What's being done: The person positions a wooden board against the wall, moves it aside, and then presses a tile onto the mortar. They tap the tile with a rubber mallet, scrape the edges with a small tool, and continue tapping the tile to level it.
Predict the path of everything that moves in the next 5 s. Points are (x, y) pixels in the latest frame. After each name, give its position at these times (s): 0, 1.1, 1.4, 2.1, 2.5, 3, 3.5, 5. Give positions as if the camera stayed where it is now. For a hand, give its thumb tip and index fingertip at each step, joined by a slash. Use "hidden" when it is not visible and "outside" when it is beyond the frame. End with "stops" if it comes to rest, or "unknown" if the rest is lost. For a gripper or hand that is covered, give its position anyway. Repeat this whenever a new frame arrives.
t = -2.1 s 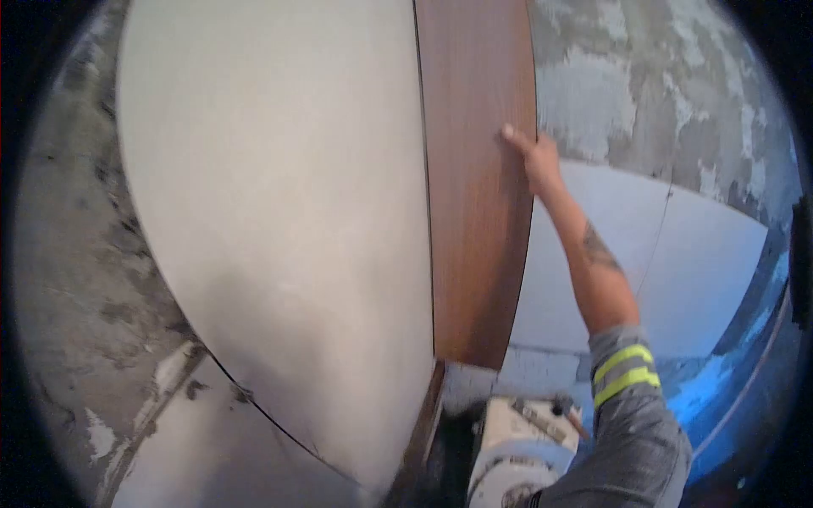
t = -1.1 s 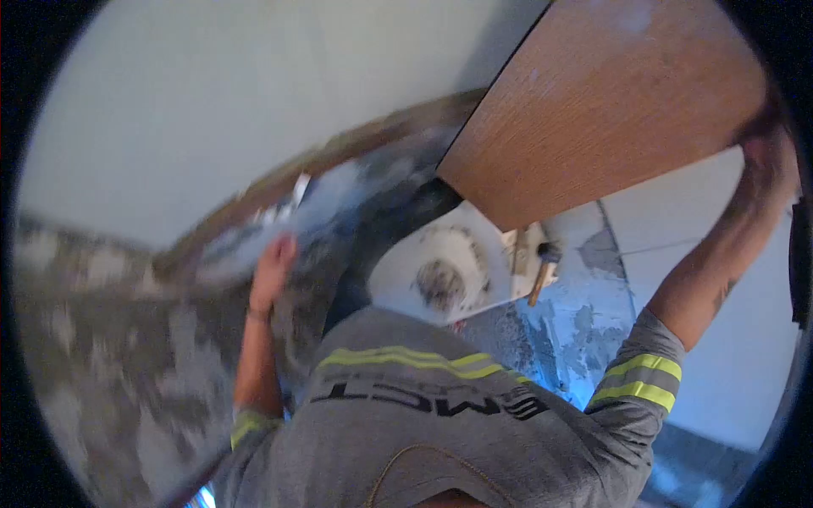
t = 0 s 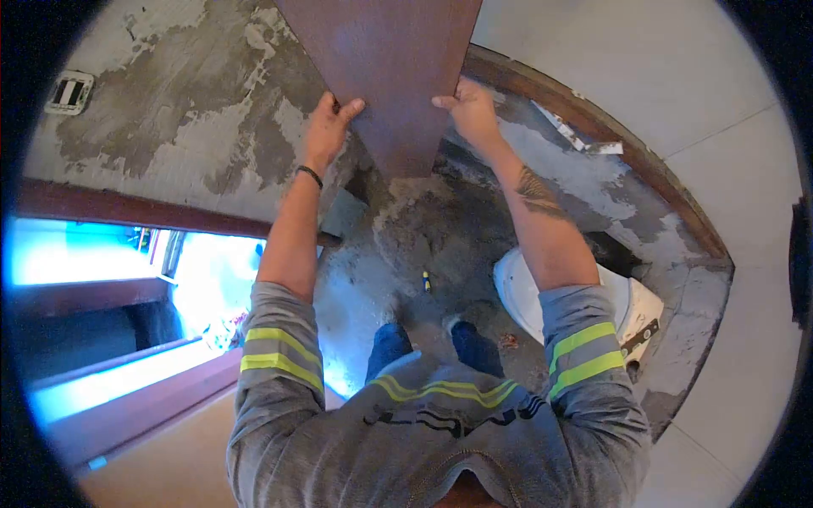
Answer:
reddish-brown wooden board: (387, 57) (367, 71) (379, 70) (510, 4) stops
black rubber mallet with wooden handle: (620, 378) (620, 378) (620, 378) (619, 382) (736, 354) hidden hidden hidden
left hand: (364, 99)/(353, 90) (384, 86)/(382, 91) (408, 85)/(403, 81) (615, 188)/(617, 161) unknown
right hand: (436, 95)/(438, 80) (479, 451)/(483, 452) (532, 446)/(536, 448) (600, 390)/(599, 395) (718, 366)/(712, 370) unknown

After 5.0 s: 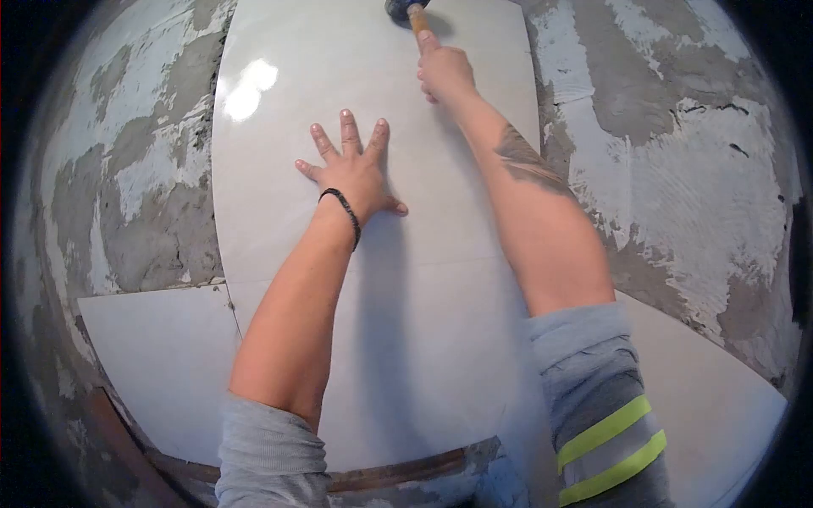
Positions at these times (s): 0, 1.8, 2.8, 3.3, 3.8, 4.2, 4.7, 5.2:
black rubber mallet with wooden handle: (415, 19) hidden (306, 12) (331, 0) (326, 16) (414, 21) (445, 31) (462, 31)
right hand: (417, 35)/(420, 68) (410, 46)/(411, 54) (297, 23)/(304, 52) (311, 26)/(325, 56) (322, 28)/(331, 62) (428, 46)/(433, 71) (452, 45)/(453, 73) (476, 46)/(472, 52)

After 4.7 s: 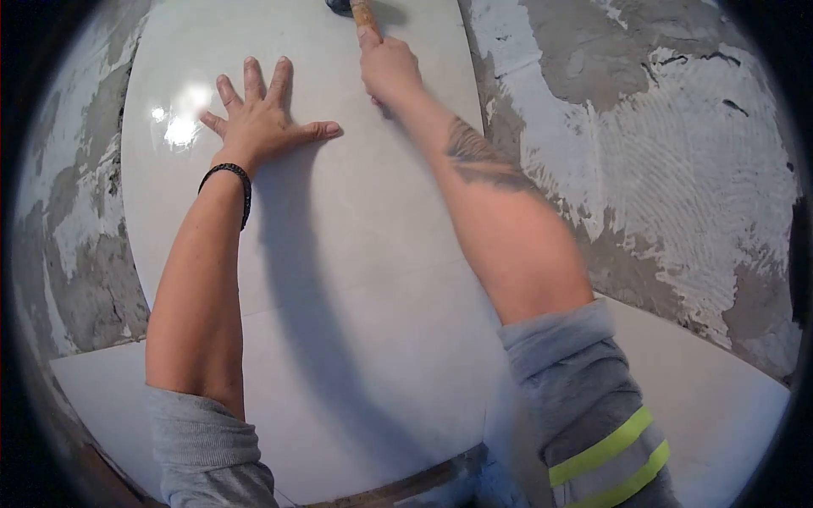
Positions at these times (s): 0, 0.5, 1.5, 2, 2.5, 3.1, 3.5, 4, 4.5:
black rubber mallet with wooden handle: (360, 13) (379, 9) hidden hidden hidden (393, 9) (365, 12) outside (267, 7)
right hand: (363, 25)/(369, 58) (390, 20)/(390, 30) unknown

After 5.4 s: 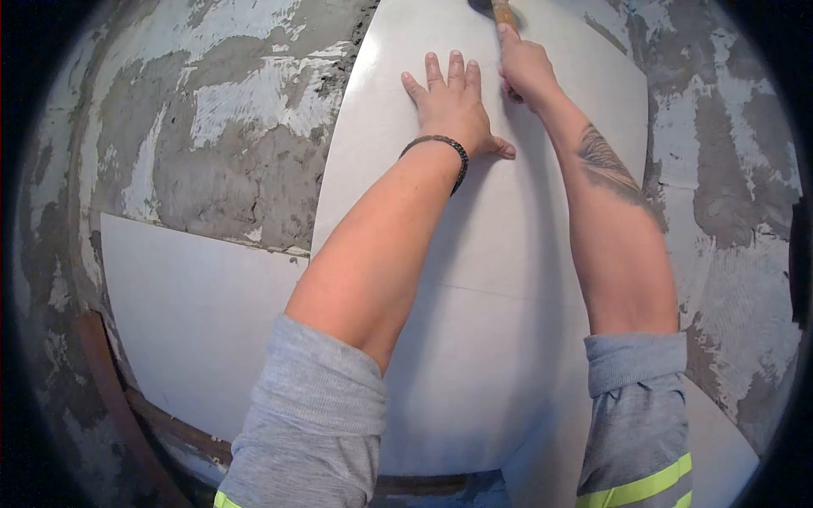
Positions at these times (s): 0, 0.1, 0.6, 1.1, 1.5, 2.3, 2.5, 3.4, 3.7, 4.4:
black rubber mallet with wooden handle: (500, 11) (501, 14) (520, 84) (527, 111) (510, 143) (457, 47) (450, 51) (499, 128) (507, 167) hidden
left hand: (507, 150)/(471, 59) (507, 150)/(470, 58) (383, 212)/(440, 134) (366, 240)/(444, 145) (371, 218)/(407, 142) (363, 237)/(359, 159) (402, 188)/(386, 100) (413, 189)/(403, 134) (408, 191)/(398, 139) (410, 187)/(396, 138)
right hand: (503, 21)/(500, 58) (503, 26)/(502, 63) (522, 85)/(519, 135) (530, 115)/(522, 144) (509, 145)/(507, 173) (443, 72)/(458, 103) (448, 71)/(464, 101) (482, 139)/(485, 166) (497, 157)/(491, 179) (526, 174)/(515, 187)

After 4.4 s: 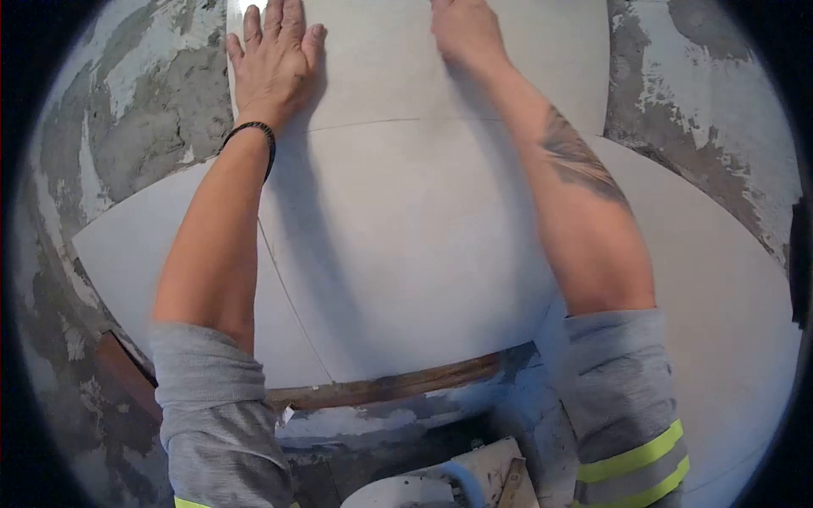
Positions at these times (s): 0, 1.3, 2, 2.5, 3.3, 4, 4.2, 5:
left hand: (313, 31)/outside outside outside outside outside outside stops

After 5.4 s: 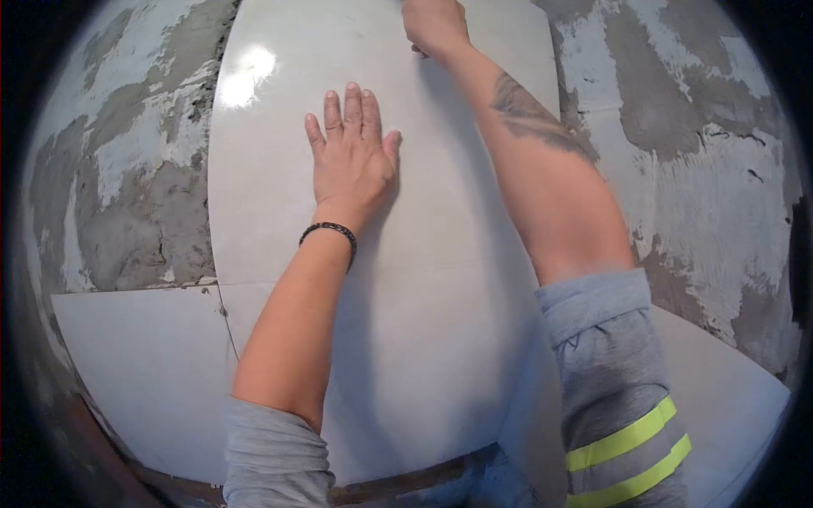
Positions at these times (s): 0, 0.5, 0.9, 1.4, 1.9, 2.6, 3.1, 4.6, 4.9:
black rubber mallet with wooden handle: (414, 2) outside (511, 29) hidden hidden hidden (349, 39) hidden outside
right hand: outside/(416, 10) outside/(393, 17) (497, 24)/(489, 52) (509, 47)/(515, 67) (537, 53)/(525, 87) (447, 50)/(450, 77) (351, 54)/(373, 85) unknown

